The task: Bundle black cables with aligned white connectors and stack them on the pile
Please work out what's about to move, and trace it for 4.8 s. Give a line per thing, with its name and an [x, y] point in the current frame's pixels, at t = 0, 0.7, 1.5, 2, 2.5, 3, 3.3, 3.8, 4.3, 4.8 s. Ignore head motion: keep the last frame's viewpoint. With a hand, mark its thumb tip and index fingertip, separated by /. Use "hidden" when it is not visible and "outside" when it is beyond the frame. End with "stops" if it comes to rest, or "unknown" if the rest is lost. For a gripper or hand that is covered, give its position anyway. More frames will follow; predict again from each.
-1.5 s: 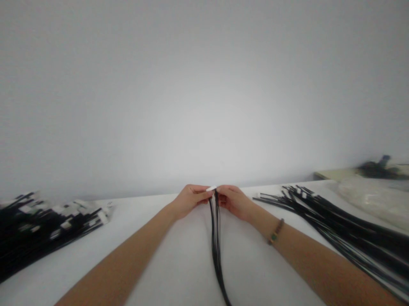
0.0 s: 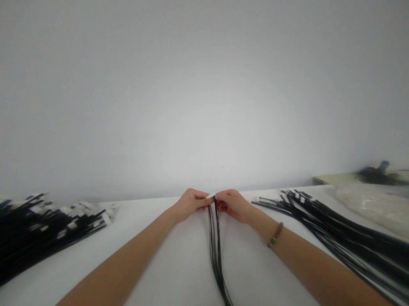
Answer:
left hand: [213, 201]/[216, 202] [211, 197]/[214, 198] [211, 199]/[210, 202] [210, 199]/[210, 202] [211, 198]/[211, 201] [209, 194]/[211, 197] [207, 196]/[213, 198] stops
right hand: [216, 198]/[216, 203] [216, 195]/[215, 199] [215, 201]/[216, 203] [216, 200]/[216, 203] [214, 207]/[216, 203] [215, 204]/[213, 191] [216, 202]/[213, 190] [216, 203]/[213, 192] stops

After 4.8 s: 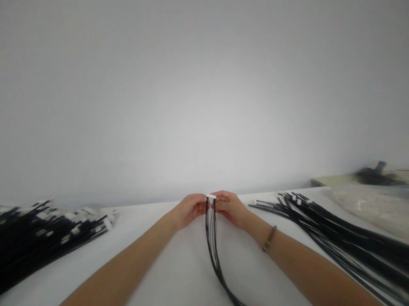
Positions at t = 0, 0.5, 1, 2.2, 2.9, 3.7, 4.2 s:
black cable with white connectors: [213, 253] [215, 245] [212, 240] [201, 250] [183, 243] [188, 243] [186, 256]
left hand: [208, 200]/[211, 202] [209, 205]/[209, 204] [209, 201]/[205, 201] [188, 186]/[191, 188] [175, 186]/[175, 184] [176, 183]/[176, 184] [182, 186]/[180, 188]
right hand: [214, 208]/[212, 198] [213, 205]/[211, 196] [206, 212]/[207, 200] [202, 285]/[204, 261] [184, 288]/[183, 265] [193, 294]/[175, 269] outside

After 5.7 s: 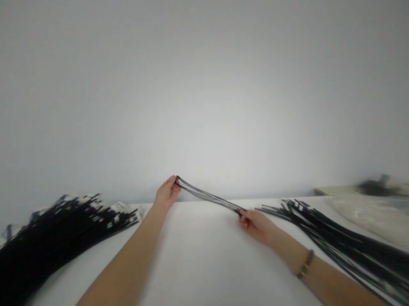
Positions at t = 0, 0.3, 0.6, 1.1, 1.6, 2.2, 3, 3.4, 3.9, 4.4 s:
black cable with white connectors: [208, 197] [208, 199] [209, 206] [213, 212] [209, 201] [211, 202] stops
left hand: [175, 179]/[176, 178] [172, 185]/[172, 183] [178, 189]/[178, 188] [193, 207]/[193, 205] [204, 196]/[206, 197] [207, 198]/[207, 198] stops

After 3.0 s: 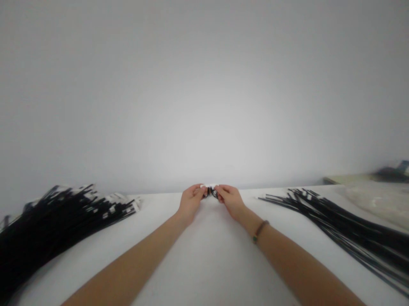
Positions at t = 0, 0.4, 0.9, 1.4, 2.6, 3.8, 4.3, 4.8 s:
black cable with white connectors: [211, 191] [211, 191] [211, 191] [212, 192] hidden [86, 253] hidden hidden
right hand: [216, 186]/[216, 193] [216, 187]/[216, 193] [216, 187]/[216, 193] [216, 186]/[216, 193] [220, 192]/[218, 193] [314, 208]/[310, 206] unknown

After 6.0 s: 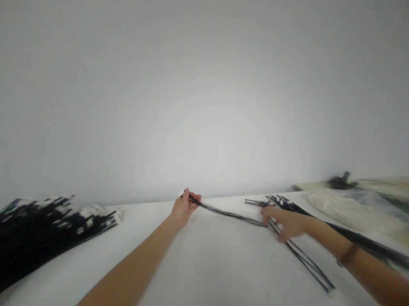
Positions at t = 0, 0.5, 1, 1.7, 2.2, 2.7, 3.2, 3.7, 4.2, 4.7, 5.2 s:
black cable with white connectors: [226, 213] [218, 213] [210, 223] [215, 220] [206, 220] [198, 230] [198, 232] [198, 234] stops
black cable with white connectors: [296, 249] [311, 241] hidden hidden hidden hidden hidden hidden hidden hidden hidden
left hand: [188, 189]/[193, 195] [187, 190]/[193, 194] [179, 187]/[190, 192] [180, 188]/[188, 192] [186, 190]/[186, 192] [190, 192]/[191, 193] [195, 194]/[194, 193] stops
right hand: [283, 238]/[265, 225] [295, 226]/[287, 225] [241, 219]/[242, 215] [252, 205]/[254, 207] [230, 186]/[233, 190] [201, 190]/[200, 193] [202, 193]/[202, 196] [205, 195]/[204, 195] stops

